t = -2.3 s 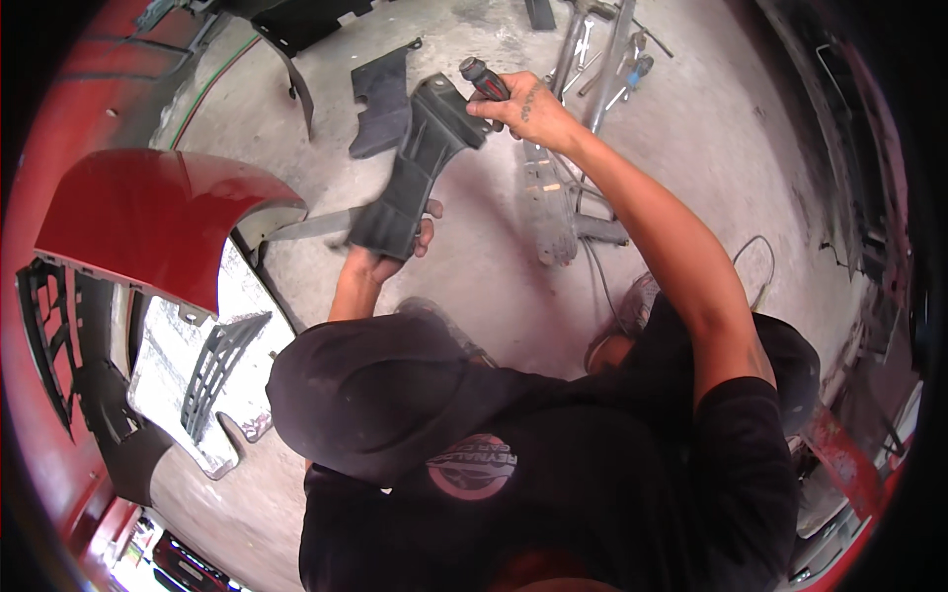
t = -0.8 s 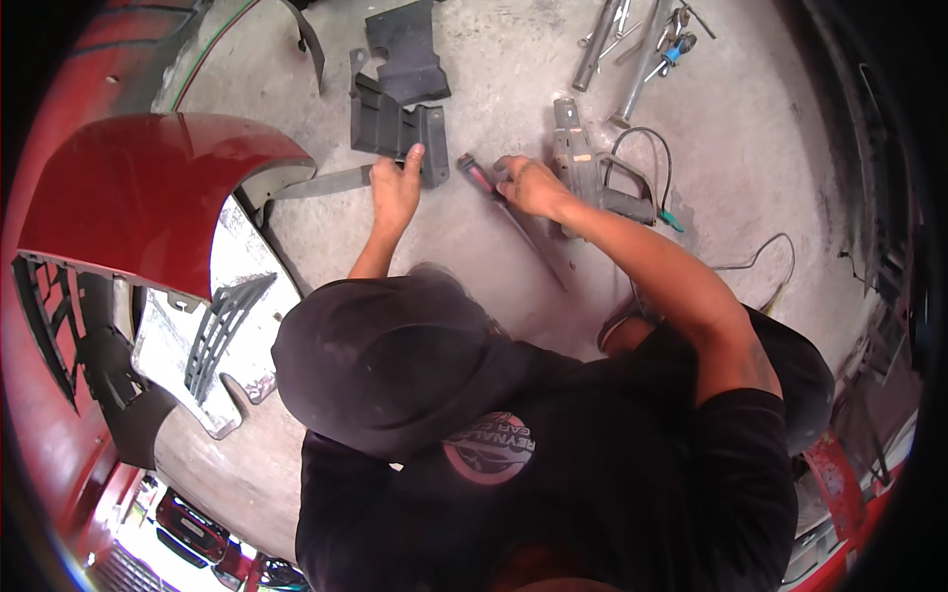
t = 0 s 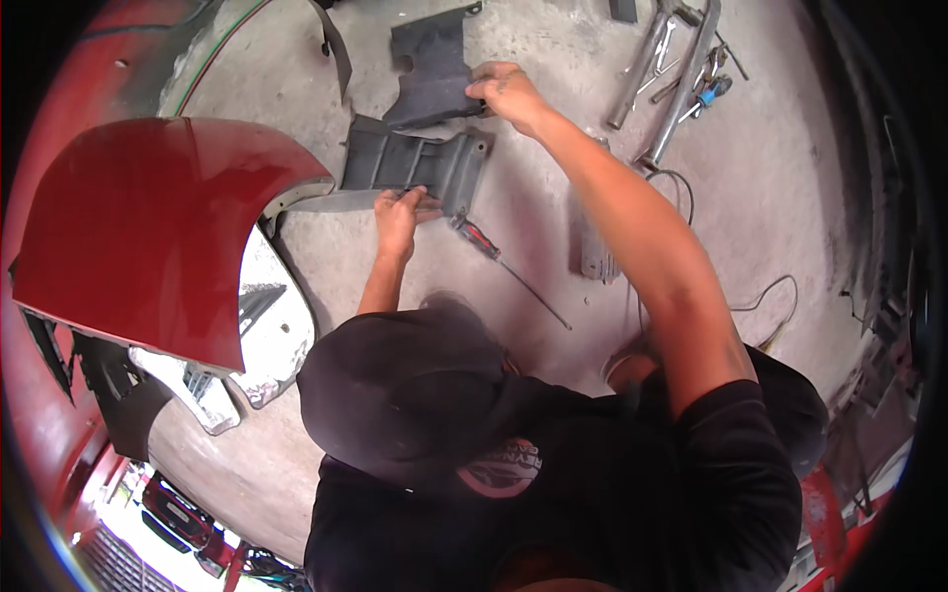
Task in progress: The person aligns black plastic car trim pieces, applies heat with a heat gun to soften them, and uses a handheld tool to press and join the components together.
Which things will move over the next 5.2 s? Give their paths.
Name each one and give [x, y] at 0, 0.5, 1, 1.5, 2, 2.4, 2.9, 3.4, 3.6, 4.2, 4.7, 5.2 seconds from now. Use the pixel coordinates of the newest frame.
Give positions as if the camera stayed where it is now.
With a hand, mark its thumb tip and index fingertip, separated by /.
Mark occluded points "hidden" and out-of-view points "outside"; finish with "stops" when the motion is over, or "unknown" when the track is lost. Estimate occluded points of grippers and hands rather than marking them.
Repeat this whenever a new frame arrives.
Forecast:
short black plastic trim piece: [415, 166] [442, 146] [442, 146] [442, 146] [442, 146] [442, 146] [431, 141] [418, 113] [412, 116] [419, 115] [414, 122] [402, 123]
short black plastic trim piece: [434, 67] [452, 128] [494, 68] [483, 66] [471, 60] [471, 69] [511, 67] [560, 92] [532, 102] [495, 108] [480, 110] [475, 106]
left hand: [417, 186]/[423, 192] [482, 167]/[467, 171] [465, 93]/[454, 93] [465, 95]/[450, 100] [460, 76]/[428, 97] [458, 82]/[443, 90] [410, 114]/[394, 82] [390, 101]/[365, 80] [400, 96]/[367, 60] [401, 81]/[370, 51] [390, 91]/[370, 61] [385, 96]/[350, 62]
right hand: [467, 88]/[471, 77] [501, 169]/[485, 144] [583, 153]/[568, 127] [638, 239]/[636, 218] [644, 255]/[629, 223] [650, 232]/[627, 200] [537, 40]/[520, 21] [569, 55]/[589, 44] [526, 67]/[553, 58] [476, 67]/[505, 66] [461, 67]/[488, 70] [465, 71]/[486, 65]

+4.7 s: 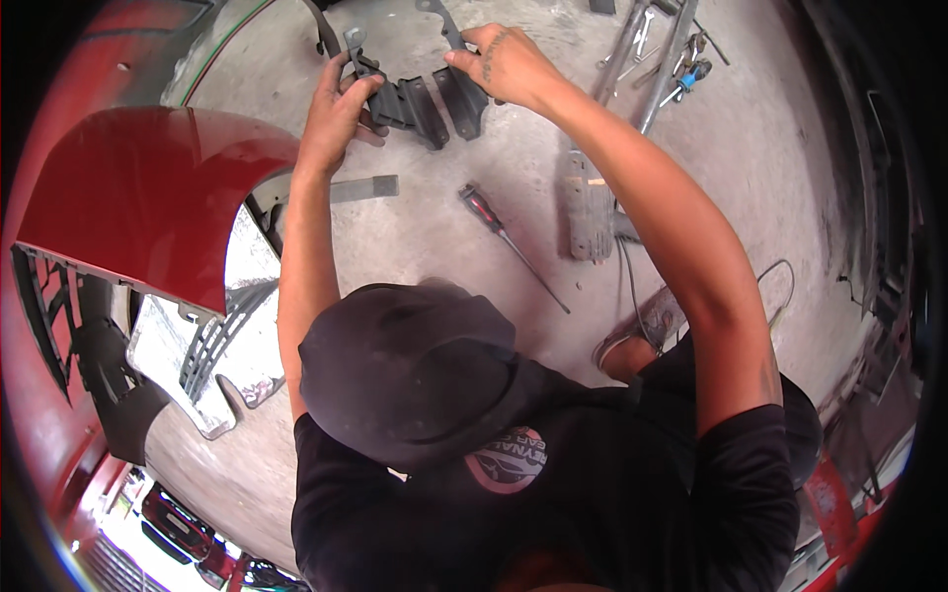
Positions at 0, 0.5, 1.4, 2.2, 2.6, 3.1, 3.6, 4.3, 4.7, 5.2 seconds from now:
short black plastic trim piece: [401, 105] [391, 106] [397, 108] [397, 106] [399, 107] [400, 105] [399, 105] [400, 107] [409, 98] [427, 113]
left hand: [379, 78]/[361, 53] [375, 83]/[343, 56] [371, 83]/[341, 61] [379, 78]/[355, 66] [384, 77]/[357, 65] [379, 76]/[365, 68] [373, 71]/[367, 66] [378, 78]/[363, 71] [415, 87]/[374, 60] [433, 96]/[419, 89]
right hand: [446, 55]/[472, 59] [450, 58]/[470, 55] [453, 61]/[467, 39] [444, 67]/[467, 44] [444, 69]/[466, 46] [449, 68]/[470, 47] [451, 63]/[471, 50] [456, 70]/[477, 58] [446, 98]/[455, 84] [479, 130]/[455, 95]

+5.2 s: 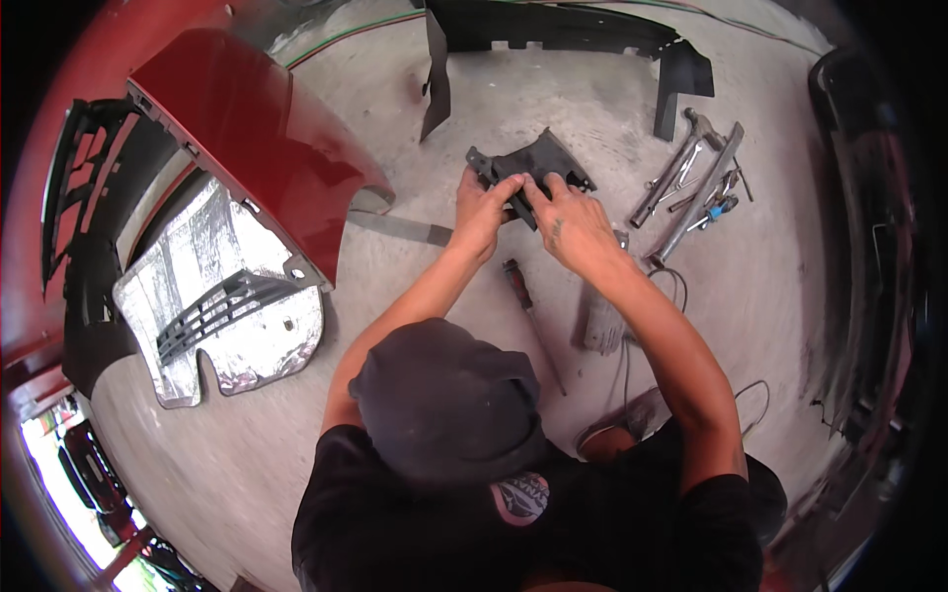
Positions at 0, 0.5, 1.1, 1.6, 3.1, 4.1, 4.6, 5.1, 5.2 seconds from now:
short black plastic trim piece: [501, 185] [545, 204] stops
short black plastic trim piece: [539, 164] [563, 154] stops
long black plastic trim panel: [560, 25] [560, 25] [578, 44] [579, 45] [594, 65] [614, 86] [635, 96] [638, 100] [644, 100]
left hand: [518, 174]/[504, 163] [468, 145]/[428, 129] [444, 156]/[444, 152] [456, 176]/[447, 153] [404, 204]/[393, 187] [407, 92]/[389, 86] [572, 185]/[576, 146] [607, 185]/[602, 166] [613, 181]/[611, 174]
right hand: [544, 215]/[533, 179] [591, 219]/[585, 186] [557, 219]/[553, 190] [497, 175]/[519, 145] [691, 115]/[710, 108] [677, 165]/[672, 166] [666, 172]/[671, 163] [661, 182]/[660, 162] [657, 236]/[652, 214]

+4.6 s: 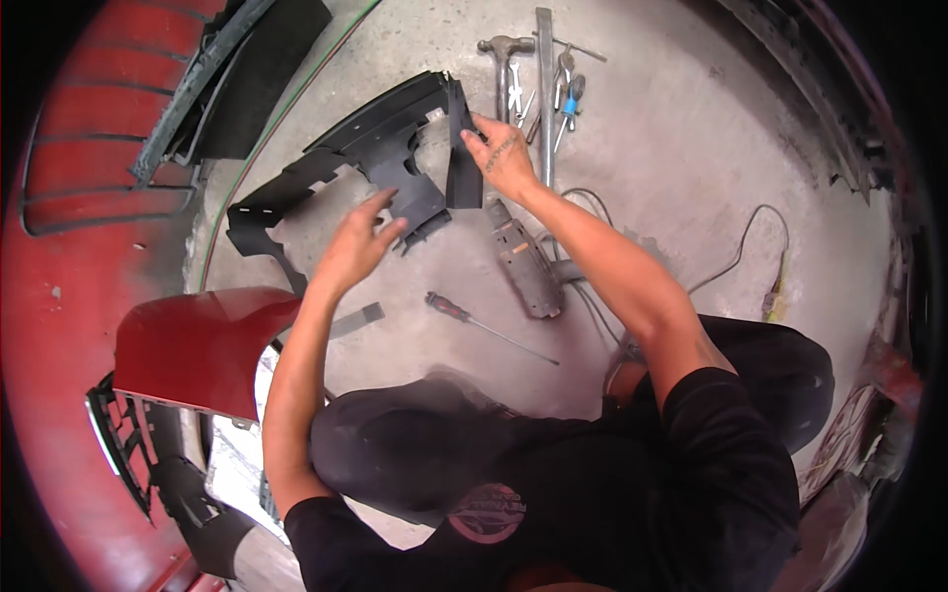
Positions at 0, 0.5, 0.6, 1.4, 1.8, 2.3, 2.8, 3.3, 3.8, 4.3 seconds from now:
gray corded heat gun: [527, 263] [527, 263] [527, 263] [604, 275] [537, 131] [429, 103] [429, 189] [435, 114] [415, 139] [408, 139]
left hand: [397, 221]/[384, 186] [457, 175]/[446, 161] [455, 169]/[455, 161] [495, 155]/[507, 158] [502, 158]/[514, 153] [505, 155]/[525, 147] [517, 160]/[531, 147] [511, 159]/[533, 152] [519, 165]/[538, 153] [509, 169]/[526, 160]
right hand: [467, 133]/[471, 117] [476, 141]/[468, 123] [521, 180]/[506, 165] [660, 272]/[625, 250] [631, 158]/[616, 124] [517, 103]/[510, 76] [506, 185]/[485, 149] [509, 125]/[505, 98] [490, 131]/[486, 103] [483, 134]/[476, 107]

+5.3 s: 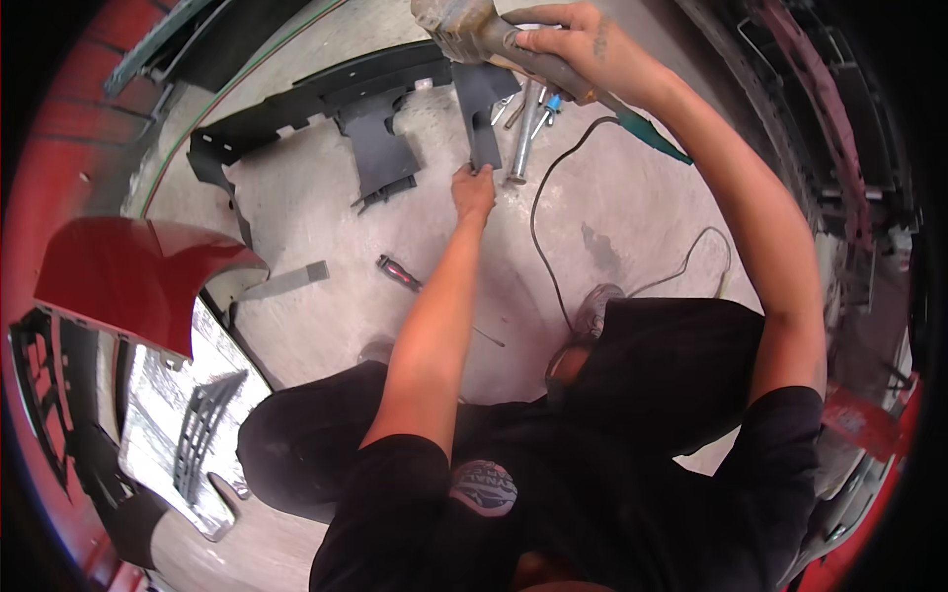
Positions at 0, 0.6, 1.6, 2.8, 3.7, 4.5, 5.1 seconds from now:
long black plastic trim panel: [338, 89] [394, 67] [388, 72] [379, 75] [322, 109] stops
gray corded heat gun: [474, 27] [608, 39] [567, 68] [583, 53] [472, 89] [423, 120] [426, 113]
left hand: [496, 165]/[486, 165] [517, 105]/[456, 87] [440, 92]/[445, 98] [495, 157]/[464, 151] [524, 207]/[532, 208] [531, 209]/[539, 217] [542, 216]/[549, 228]
right hand: [542, 37]/[514, 28] [637, 38]/[616, 35] [594, 81]/[573, 75] [619, 65]/[600, 57] [510, 107]/[503, 91] [471, 120]/[464, 98] [473, 122]/[470, 105]

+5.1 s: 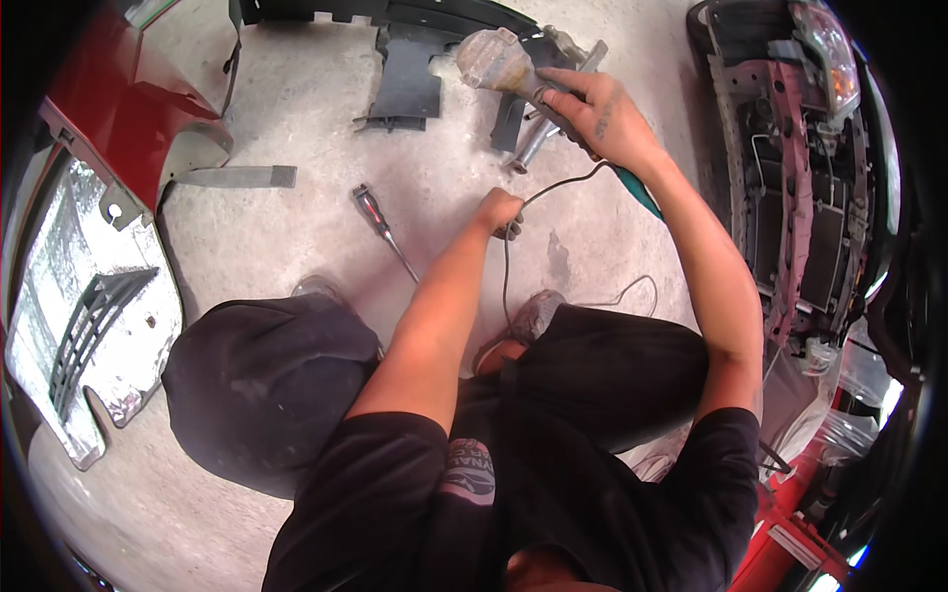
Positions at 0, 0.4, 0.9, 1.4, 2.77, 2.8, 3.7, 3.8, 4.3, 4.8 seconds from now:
long black plastic trim panel: [397, 13] [397, 13] [397, 13] [412, 5] outside outside outside stops
gray corded heat gun: [504, 67] [503, 69] [525, 39] [537, 42] [561, 46] [557, 49] [544, 50] [543, 53] [566, 48] [585, 33]
left hand: [518, 205]/[519, 219] [517, 204]/[519, 217] [518, 197]/[516, 207] [505, 160]/[486, 159] [513, 149]/[495, 146] stops
right hand: [549, 99]/[543, 82] [544, 103]/[540, 85] [565, 81]/[562, 64] [578, 82]/[570, 65] [598, 81]/[591, 65] [595, 84]/[586, 68] [588, 82]/[579, 68] [589, 83]/[583, 67] [610, 81]/[602, 66] [623, 75]/[616, 61]

